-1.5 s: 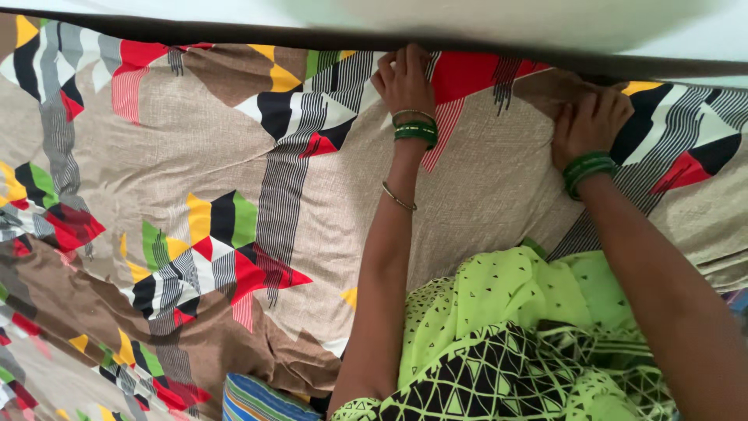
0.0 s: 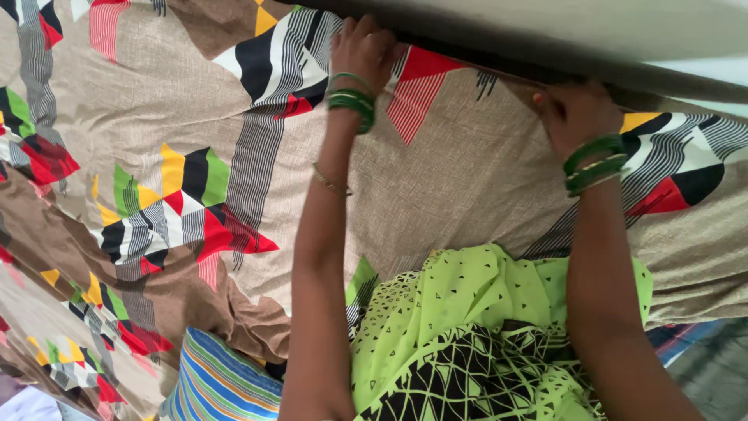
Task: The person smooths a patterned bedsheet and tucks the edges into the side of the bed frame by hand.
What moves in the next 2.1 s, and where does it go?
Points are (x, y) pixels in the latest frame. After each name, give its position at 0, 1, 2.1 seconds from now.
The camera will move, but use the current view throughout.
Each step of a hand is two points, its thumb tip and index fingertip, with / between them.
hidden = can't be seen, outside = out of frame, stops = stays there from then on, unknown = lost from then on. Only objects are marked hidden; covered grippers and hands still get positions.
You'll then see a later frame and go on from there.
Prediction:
patterned beige bedsheet: (292, 193) (296, 191) (344, 240)
left hand: (401, 50)/(390, 43) (489, 78)/(482, 46) (538, 107)/(525, 73)
right hand: (537, 101)/(545, 102) (561, 101)/(580, 86) (606, 125)/(618, 107)

